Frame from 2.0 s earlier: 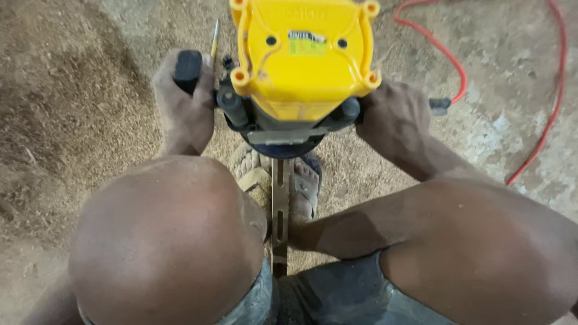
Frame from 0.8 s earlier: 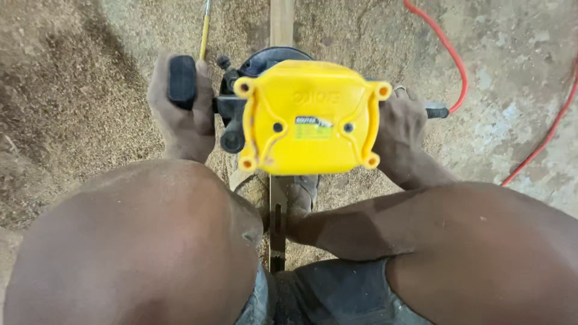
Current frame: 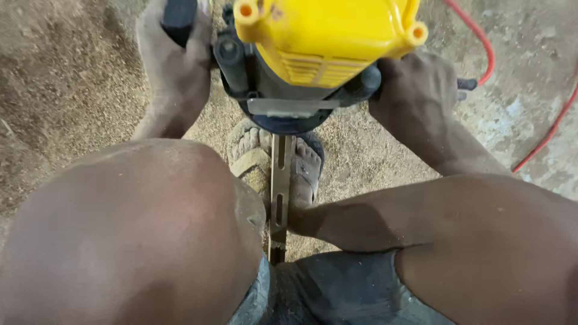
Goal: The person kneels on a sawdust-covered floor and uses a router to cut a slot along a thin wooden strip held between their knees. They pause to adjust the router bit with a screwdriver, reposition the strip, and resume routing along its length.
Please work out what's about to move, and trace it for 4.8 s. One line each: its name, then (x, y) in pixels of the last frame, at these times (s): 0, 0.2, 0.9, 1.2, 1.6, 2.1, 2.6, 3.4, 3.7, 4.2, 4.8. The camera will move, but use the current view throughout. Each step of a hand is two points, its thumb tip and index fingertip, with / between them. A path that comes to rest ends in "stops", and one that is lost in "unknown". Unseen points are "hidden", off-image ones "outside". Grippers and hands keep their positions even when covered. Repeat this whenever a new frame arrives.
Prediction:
yellow and black electric router: (307, 47) (307, 95) (313, 52) (312, 53) (307, 46) (307, 50) (309, 59) (300, 32) (307, 65) (306, 47) (306, 53)
left hand: (203, 15)/(194, 34) (205, 41)/(198, 61) (205, 21)/(198, 36) (201, 15)/(198, 31) (199, 12)/(191, 25) (202, 13)/(196, 33) (204, 17)/(198, 38) outside/(184, 7) (203, 16)/(195, 32) (198, 9)/(191, 23) (206, 8)/(198, 21)
right hand: (372, 84)/(377, 91) (376, 79)/(381, 89) (377, 75)/(380, 77) (377, 72)/(383, 84) (377, 73)/(383, 79) (376, 72)/(377, 69) (377, 70)/(385, 65) (372, 65)/(375, 41) (372, 70)/(383, 64) (379, 63)/(386, 61) (382, 60)/(389, 53)

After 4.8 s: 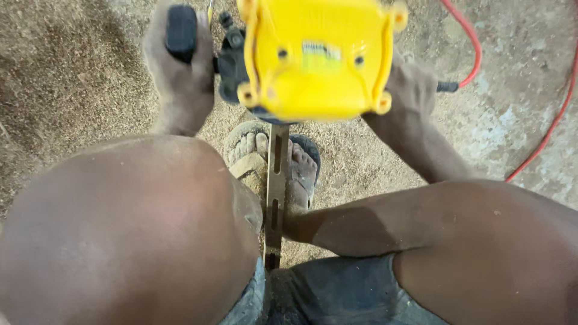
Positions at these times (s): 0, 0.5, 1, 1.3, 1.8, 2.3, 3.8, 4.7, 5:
yellow and black electric router: (303, 61) (310, 56) (301, 46) (305, 39) (307, 39) (305, 32) (306, 32) (303, 35) (299, 75)
left hand: (205, 16)/(197, 28) (205, 16)/(196, 32) (201, 6)/(190, 20) outside/(193, 18) outside/(194, 21) outside outside/(200, 11) (207, 2)/(201, 12) (209, 37)/(203, 51)
right hand: (379, 70)/(385, 63) (380, 58)/(386, 74) (380, 72)/(382, 64) (376, 62)/(377, 56) (378, 59)/(383, 63) (382, 59)/(380, 33) (378, 54)/(378, 47) (374, 61)/(375, 51) (358, 92)/(363, 72)

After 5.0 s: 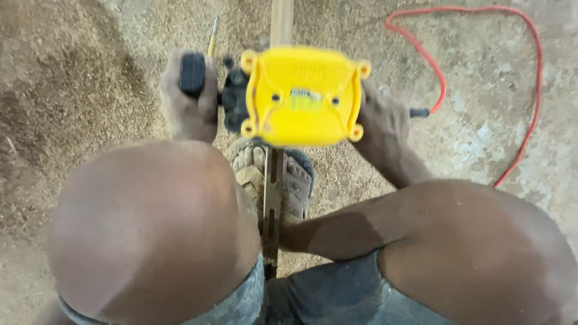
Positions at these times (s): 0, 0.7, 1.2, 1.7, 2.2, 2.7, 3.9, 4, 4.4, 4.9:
yellow and black electric router: (293, 96) (295, 128) (419, 52) (387, 129) (392, 119) (371, 119) (393, 138) (392, 137) (364, 127) (364, 118)
left hand: (210, 62)/(203, 74) (224, 86)/(216, 88) outside (356, 28)/(328, 82) (352, 34)/(335, 81) (327, 50)/(318, 52) (278, 154)/(257, 134) (263, 131)/(256, 129) (302, 107)/(297, 55) (314, 112)/(311, 52)
right hand: (348, 111)/(352, 93) (353, 137)/(355, 115) (403, 143)/(411, 109) (395, 183)/(392, 159) (398, 172)/(389, 163) (406, 161)/(390, 151) (418, 192)/(414, 170) (412, 191)/(407, 175) (424, 158)/(442, 136) (376, 148)/(395, 131)

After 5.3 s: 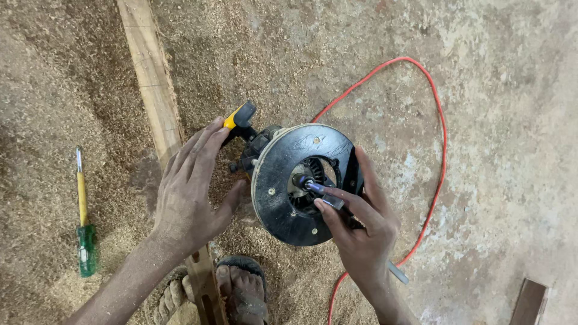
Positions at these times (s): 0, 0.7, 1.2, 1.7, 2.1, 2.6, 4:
yellow and black electric router: (300, 178) (296, 179) (296, 179) (304, 191) (264, 181) (292, 173) (245, 105)
left hand: (247, 184)/(221, 127) (245, 187)/(215, 130) (244, 185)/(217, 128) (205, 177)/(185, 127) (179, 165)/(162, 120) (205, 157)/(202, 122) (102, 113)/(64, 95)
right hand: (319, 203)/(329, 187) (318, 204)/(328, 192) (334, 209)/(342, 192) (355, 209)/(345, 200) (312, 208)/(299, 198) (307, 208)/(297, 213) (324, 150)/(312, 122)

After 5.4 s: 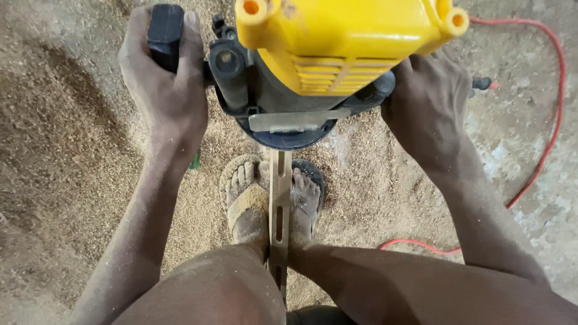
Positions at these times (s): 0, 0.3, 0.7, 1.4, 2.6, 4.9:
left hand: (189, 25)/(184, 41) (188, 20)/(184, 40) (186, 31)/(161, 33) (198, 16)/(176, 10) (193, 18)/(169, 15) unknown
right hand: (394, 75)/(385, 57) (393, 70)/(389, 56) (401, 69)/(390, 48) (388, 62)/(377, 26) (390, 52)/(381, 30) (393, 53)/(386, 41)

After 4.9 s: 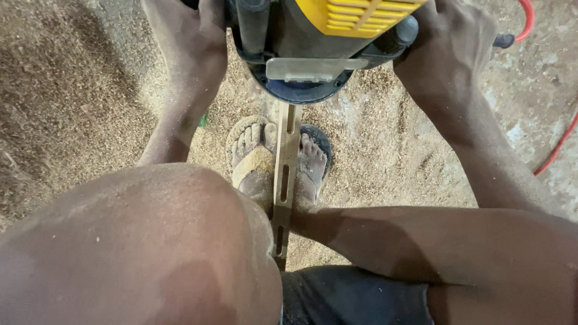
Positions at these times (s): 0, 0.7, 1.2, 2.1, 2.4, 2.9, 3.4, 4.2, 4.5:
yellow and black electric router: (321, 34) (317, 36) (320, 33) (314, 11) (312, 18) (314, 9) (318, 7) (324, 19) (324, 4)
right hand: (414, 22)/(409, 7) (400, 30)/(394, 25) (392, 47)/(393, 51) (388, 35)/(391, 17) (393, 28)/(394, 15) (378, 36)/(393, 19) (391, 29)/(397, 15) (406, 28)/(402, 25) (395, 29)/(399, 6)

